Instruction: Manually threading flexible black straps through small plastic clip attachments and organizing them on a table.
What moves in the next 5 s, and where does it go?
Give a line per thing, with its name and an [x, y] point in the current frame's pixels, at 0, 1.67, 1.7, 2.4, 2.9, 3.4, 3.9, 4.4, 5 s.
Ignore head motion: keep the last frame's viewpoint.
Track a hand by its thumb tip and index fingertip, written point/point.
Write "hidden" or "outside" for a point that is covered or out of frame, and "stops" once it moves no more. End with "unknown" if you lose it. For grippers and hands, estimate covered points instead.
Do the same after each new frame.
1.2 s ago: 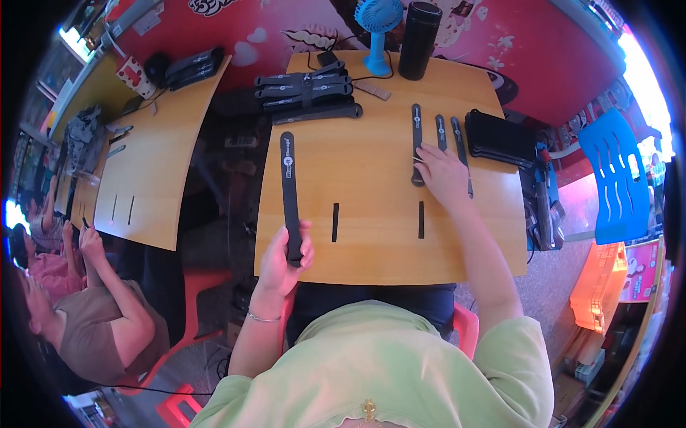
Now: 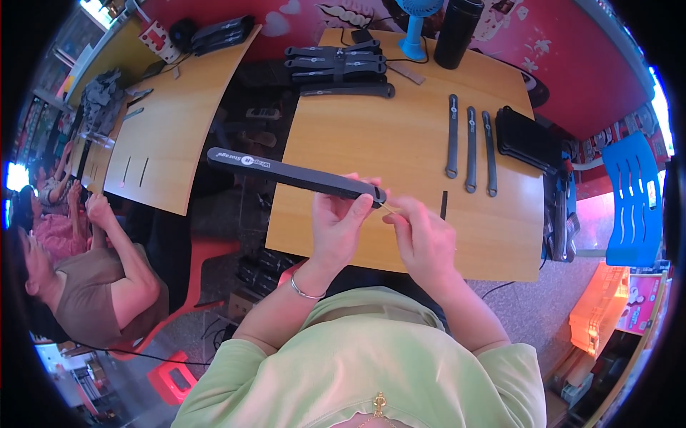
stack of black logo straps: [297, 177] [335, 136] [339, 136] [378, 176] [395, 178] [331, 208] [346, 161] [348, 165] [311, 162]
black logo strap: hidden hidden hidden hidden [401, 189] [477, 71] [431, 113] [435, 127] [435, 127]
left hand: [369, 196]/[359, 172] [367, 196]/[369, 172] [371, 199]/[374, 177] [383, 231]/[387, 210] [382, 213]/[387, 209] [319, 229]/[332, 234] [344, 180]/[368, 174] [361, 191]/[378, 177] [372, 194]/[371, 168]
right hand: [396, 215]/[397, 197] [390, 219]/[391, 194] [388, 218]/[390, 195] [389, 193]/[393, 186] [402, 182]/[399, 172] [494, 64]/[494, 63] [436, 144]/[435, 135] [435, 166]/[441, 144] [400, 214]/[405, 206]

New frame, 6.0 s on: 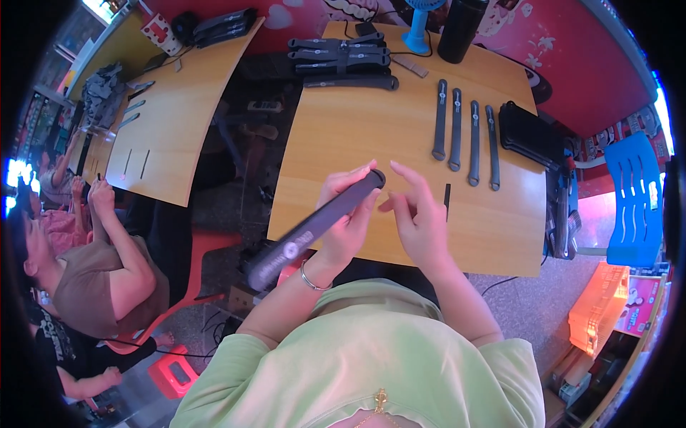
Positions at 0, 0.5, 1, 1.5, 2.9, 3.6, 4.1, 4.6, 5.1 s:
stack of black logo straps: [319, 225] [313, 221] [298, 158] [312, 133] [401, 160] [399, 173] [365, 186] [327, 172] [317, 159]
black logo strap: hidden hidden hidden hidden [408, 179] [407, 181] [455, 93] [471, 57] [419, 89]
left hand: [380, 190]/[371, 171] [377, 186]/[365, 168] [372, 182]/[366, 154] [374, 182]/[363, 141] [377, 213]/[369, 207] [373, 198]/[390, 208] [330, 214]/[338, 231] [311, 197]/[331, 208] [313, 185]/[337, 184]
right hand: [400, 191]/[403, 163] [392, 196]/[394, 170] [389, 190]/[387, 169] [398, 180]/[388, 163] [418, 168]/[418, 164] [422, 166]/[420, 163] [496, 47]/[491, 46] [469, 48]/[470, 40] [429, 112]/[428, 104]

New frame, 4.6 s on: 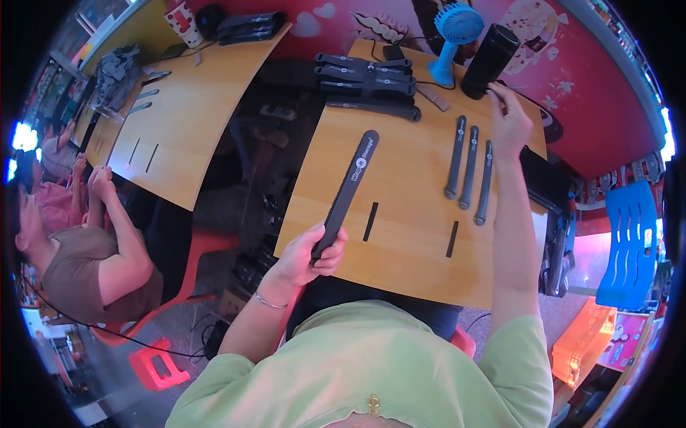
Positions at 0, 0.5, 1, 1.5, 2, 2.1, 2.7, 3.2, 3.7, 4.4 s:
stack of black logo straps: [344, 199] [336, 185] [339, 188] [336, 176] [321, 186] [319, 198] [325, 239] [328, 247] [334, 248] [362, 146]
black logo strap: [495, 98] [440, 123] [439, 138] stops
thin wooden pick: hidden hidden hidden [400, 237] [400, 232] [400, 231] [395, 212] [388, 215] hidden hidden
left hand: [325, 222]/[344, 236] [329, 211]/[353, 213] [348, 217]/[369, 206] [372, 207]/[377, 187] [382, 216]/[375, 192] [386, 221]/[376, 196] [384, 216]/[378, 197] [383, 214]/[377, 197] [384, 215]/[379, 201] [396, 218]/[387, 206]
right hand: [495, 91]/[498, 83] [446, 147]/[446, 139] [438, 171]/[446, 157] [412, 235]/[413, 226] [407, 238]/[410, 233] [408, 236]/[411, 232] [404, 216]/[408, 213] [393, 219]/[396, 217] [398, 216]/[399, 207] [406, 214]/[400, 207]

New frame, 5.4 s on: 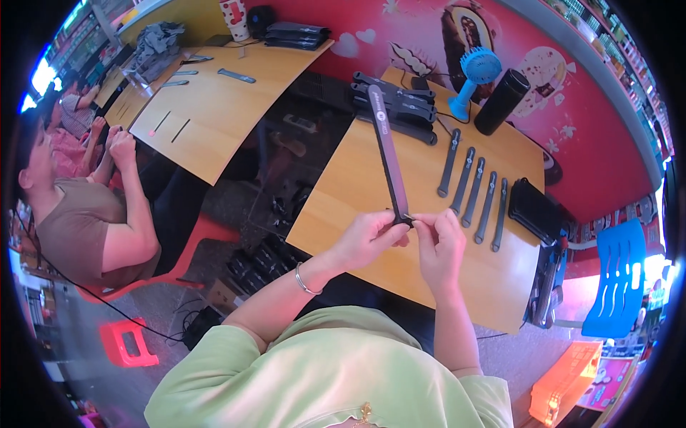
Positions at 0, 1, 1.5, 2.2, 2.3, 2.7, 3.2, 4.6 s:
stack of black logo straps: [390, 156] [380, 178] [396, 220] [265, 159] [270, 159] [280, 164] [310, 172] [332, 203]
black logo strap: hidden [381, 191] [473, 179] [409, 146] [375, 152] [353, 176] [359, 161] [359, 161]
left hand: [408, 227]/[410, 227] [383, 208]/[396, 200] [376, 243]/[371, 253] [268, 178]/[286, 183] [270, 178]/[287, 184] [279, 183]/[302, 181] [323, 191]/[340, 182] [401, 223]/[399, 200]
right hand: [420, 220]/[422, 215] [395, 242]/[403, 211] [502, 159]/[500, 156] [418, 147]/[423, 141] [380, 164]/[382, 156] [346, 200]/[350, 184] [375, 171]/[375, 161] [418, 239]/[420, 234]

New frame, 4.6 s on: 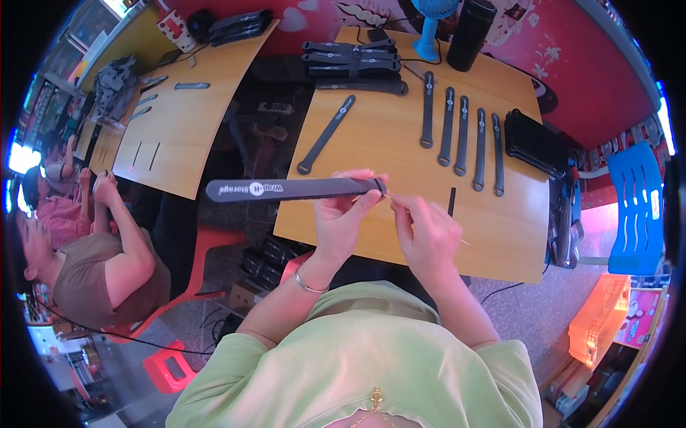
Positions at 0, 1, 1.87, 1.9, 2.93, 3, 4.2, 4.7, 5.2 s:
stack of black logo straps: [297, 189] [293, 208] [322, 127] [324, 126] [368, 158] [365, 159] [382, 158] [356, 215] [297, 166]
black logo strap: hidden hidden hidden hidden [368, 163] [368, 167] [381, 165] [487, 125] [425, 92]
thin wooden pick: [392, 199] [378, 190] hidden hidden hidden hidden hidden hidden hidden
left hand: [377, 192]/[370, 167] [372, 187]/[362, 171] [376, 183]/[376, 177] [377, 183]/[378, 177] [367, 218]/[378, 224] [369, 223]/[377, 229] [373, 198]/[386, 192] [324, 230]/[344, 234] [283, 188]/[310, 188]
right hand: [403, 204]/[403, 199] [380, 193]/[385, 181] [388, 185]/[385, 177] [390, 185]/[387, 176] [386, 215]/[387, 175] [385, 215]/[383, 181] [383, 200]/[381, 188] [525, 101]/[520, 101] [442, 90]/[444, 89]

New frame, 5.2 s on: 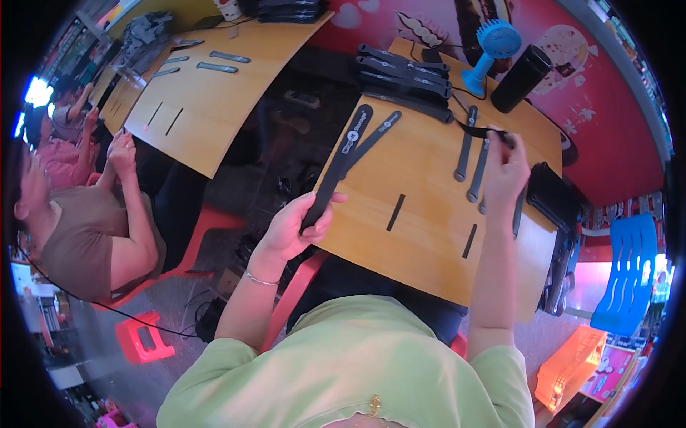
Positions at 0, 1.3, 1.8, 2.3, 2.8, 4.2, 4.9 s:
stack of black logo straps: [337, 171] [338, 157] [382, 160] [370, 165] [369, 172] [353, 211] [353, 221]
black logo strap: [479, 132] [398, 151] stops
thin wooden pick: hidden hidden hidden [441, 231] [439, 237] [427, 218] [427, 240]
left hand: [317, 190]/[345, 196] [348, 185]/[368, 176] [414, 201]/[426, 183] [423, 212]/[432, 192] [425, 215]/[430, 194] [418, 208]/[418, 185] [419, 216]/[420, 191]
right hand: [494, 134]/[495, 133] [437, 160]/[428, 151] [468, 230]/[453, 215] [449, 238]/[452, 234] [443, 240]/[450, 238] [433, 220]/[435, 224] [432, 222]/[428, 225]

